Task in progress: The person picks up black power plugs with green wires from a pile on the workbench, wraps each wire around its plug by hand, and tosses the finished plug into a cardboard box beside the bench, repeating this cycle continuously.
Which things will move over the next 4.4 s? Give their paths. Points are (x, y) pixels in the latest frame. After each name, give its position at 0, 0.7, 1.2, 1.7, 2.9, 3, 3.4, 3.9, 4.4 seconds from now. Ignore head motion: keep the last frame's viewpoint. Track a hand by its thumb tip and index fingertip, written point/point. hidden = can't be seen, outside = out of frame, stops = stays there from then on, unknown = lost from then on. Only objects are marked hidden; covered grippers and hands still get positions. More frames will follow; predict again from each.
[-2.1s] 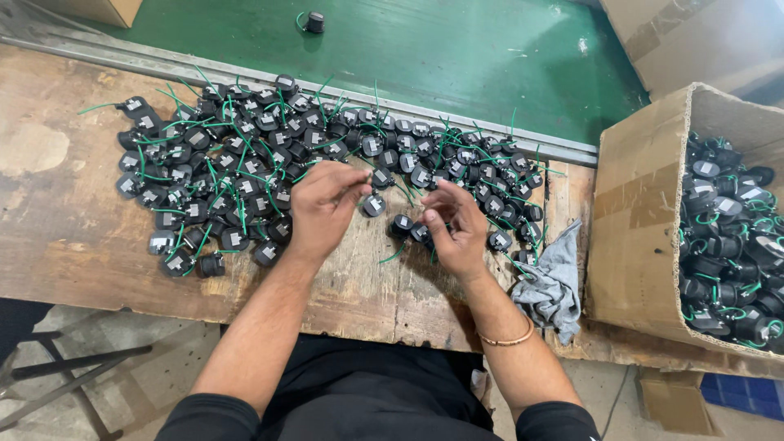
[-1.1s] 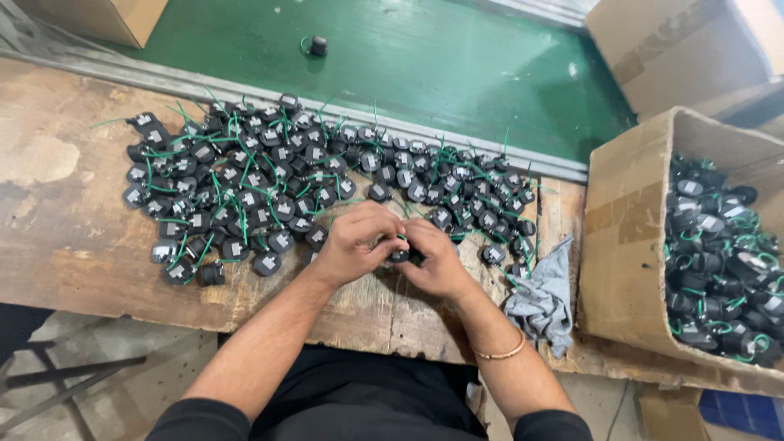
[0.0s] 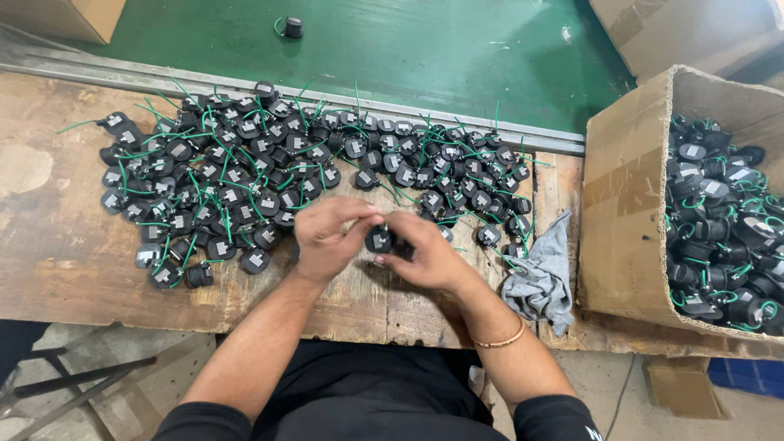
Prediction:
black plug with green wire: (381, 240) (391, 232) (425, 214) (431, 217) (415, 238) (414, 238) (501, 194) hidden hidden
black plug with green wire: (328, 176) (328, 176) (328, 176) hidden (392, 233) (391, 234) (483, 190) hidden hidden
left hand: (379, 219)/(372, 209) (393, 230)/(380, 224) (355, 173)/(344, 151) (347, 169)/(352, 161) (392, 224)/(382, 212) (393, 224)/(383, 212) (393, 209)/(385, 179) (396, 217)/(396, 193) (377, 251)/(393, 230)
right hand: (383, 257)/(381, 213) (392, 247)/(390, 217) (405, 225)/(413, 191) (403, 222)/(411, 195) (386, 250)/(395, 219) (386, 251)/(394, 219) (472, 203)/(490, 176) (757, 115)/outside (489, 157)/(493, 147)

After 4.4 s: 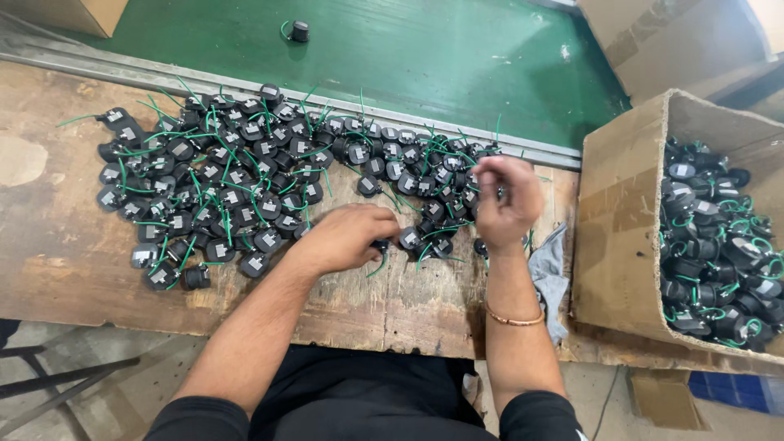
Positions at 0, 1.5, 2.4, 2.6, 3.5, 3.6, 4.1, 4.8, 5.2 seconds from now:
black plug with green wire: (380, 245) (388, 223) (466, 193) (442, 202) (421, 219) (427, 213) (418, 229) hidden hidden
black plug with green wire: (409, 238) (409, 238) (398, 222) (378, 202) (398, 216) (405, 209) (396, 225) (452, 200) hidden
black plug with green wire: hidden hidden hidden hidden hidden hidden hidden (392, 213) (372, 240)
left hand: (374, 257)/(391, 237) (388, 216)/(376, 211) (398, 236)/(395, 210) (390, 216)/(370, 195) (377, 209)/(377, 196) (384, 214)/(385, 201) (386, 215)/(367, 207) (391, 209)/(389, 202) (379, 218)/(369, 213)
right hand: (489, 168)/(494, 159) (372, 235)/(384, 204) (446, 189)/(458, 166) (418, 203)/(421, 174) (389, 233)/(400, 205) (394, 225)/(409, 199) (387, 230)/(405, 212) (435, 193)/(435, 183) (369, 261)/(372, 224)

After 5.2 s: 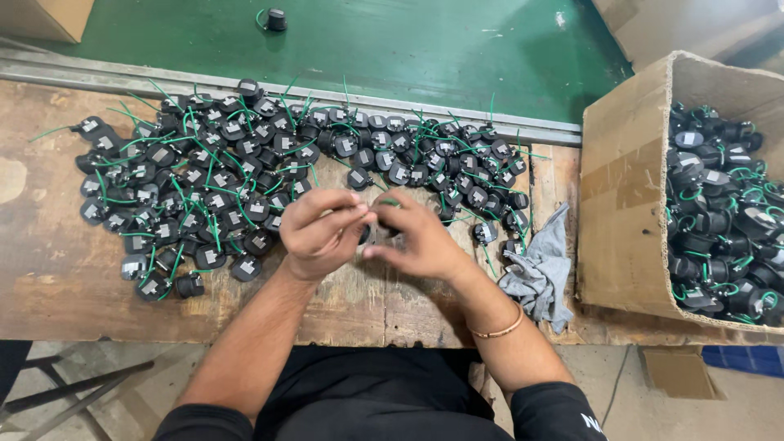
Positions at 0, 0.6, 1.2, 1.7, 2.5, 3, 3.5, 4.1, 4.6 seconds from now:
black plug with green wire: (368, 234) (387, 218) (402, 230) (406, 230) (387, 247) (412, 229) (403, 241) (655, 150) hidden
black plug with green wire: (293, 258) (293, 258) (293, 258) (293, 258) (356, 243) (379, 220) (379, 230) (631, 148) hidden
left hand: (372, 212)/(361, 208) (377, 226)/(367, 212) (328, 204)/(300, 183) (306, 228)/(296, 209) (372, 218)/(365, 208) (365, 215)/(362, 206) (378, 225)/(354, 217) (323, 169)/(303, 178) (316, 182)/(324, 172)
right hand: (367, 255)/(367, 217) (379, 238)/(383, 208) (380, 238)/(392, 222) (380, 236)/(398, 221) (359, 265)/(358, 225) (372, 243)/(380, 208) (368, 250)/(375, 214) (702, 158)/(685, 130) outside

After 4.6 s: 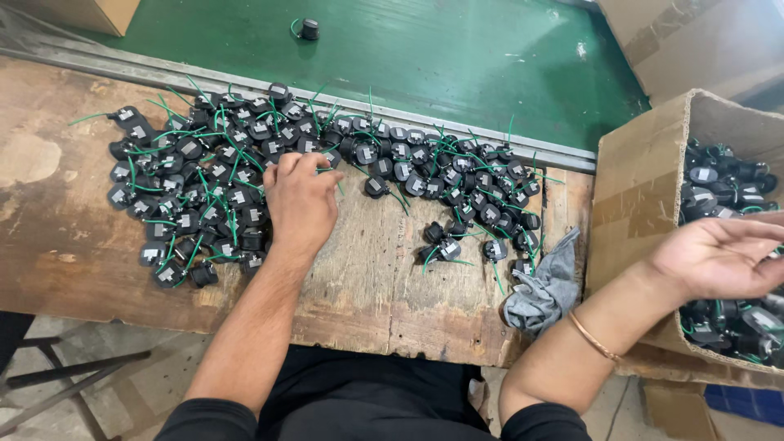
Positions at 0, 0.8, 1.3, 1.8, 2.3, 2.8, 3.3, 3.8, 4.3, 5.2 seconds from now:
black plug with green wire: (328, 159) (368, 230) (383, 240) (393, 228) (409, 227) (449, 209) (435, 208) (436, 208) (448, 204) (415, 236)
black plug with green wire: (375, 186) (375, 186) (375, 186) (375, 186) (375, 186) (369, 204) (365, 220) (401, 223) (407, 231) (394, 233)
left hand: (332, 186)/(340, 177) (360, 203)/(358, 204) (375, 212)/(374, 204) (393, 225)/(379, 219) (378, 200)/(382, 180) (364, 210)/(365, 195) (369, 205)/(376, 187) (366, 191)/(370, 184) (397, 233)/(413, 203) (389, 213)/(390, 193)
right hand: outside (403, 238)/(407, 175) (380, 260)/(382, 226) (387, 241)/(391, 213) (392, 241)/(407, 213) (427, 207)/(446, 174) (414, 212)/(428, 168) (415, 215)/(428, 170) (426, 208)/(443, 165) (389, 250)/(387, 226)

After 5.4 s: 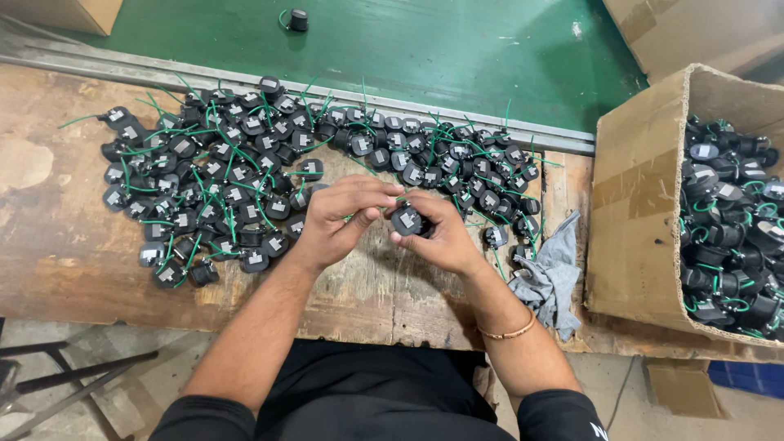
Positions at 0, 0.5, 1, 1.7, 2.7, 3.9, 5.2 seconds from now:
black plug with green wire: (407, 220) (399, 224) (423, 212) (416, 201) hidden hidden hidden
black plug with green wire: hidden hidden hidden (382, 186) (397, 236) (414, 234) hidden
left hand: (384, 214)/(390, 201) (388, 215)/(372, 209) (381, 217)/(371, 208) (370, 198)/(365, 187) (384, 229)/(391, 215) (384, 218)/(386, 201) (407, 232)/(412, 220)
right hand: (394, 240)/(395, 220) (383, 236)/(391, 213) (398, 224)/(411, 204) (396, 230)/(402, 175) (386, 258)/(385, 230) (395, 256)/(389, 226) (646, 160)/(684, 122)

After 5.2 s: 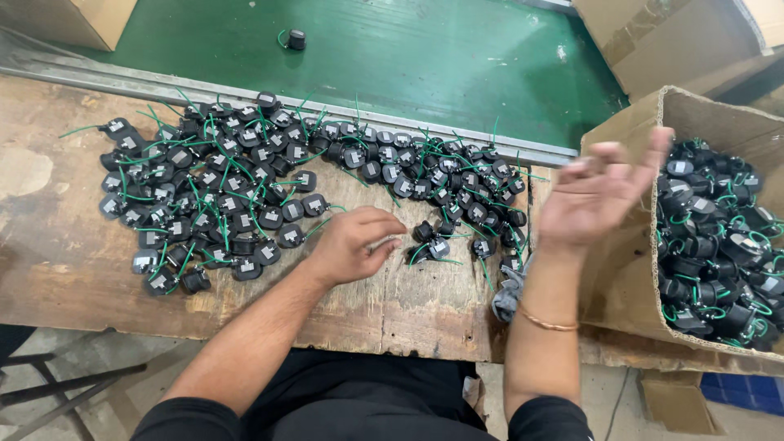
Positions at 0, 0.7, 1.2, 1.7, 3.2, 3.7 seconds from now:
black plug with green wire: (424, 232) (370, 209) (379, 240) (388, 235) (440, 202) (398, 248)
left hand: (398, 242)/(403, 231) (379, 214)/(383, 193) (390, 237)/(386, 222) (379, 236)/(380, 223) (390, 216)/(390, 207) (368, 215)/(363, 206)
right hand: (626, 175)/(660, 140) (435, 207)/(452, 172) (378, 253)/(368, 226) (380, 253)/(379, 229) (421, 207)/(432, 172) (367, 259)/(363, 219)

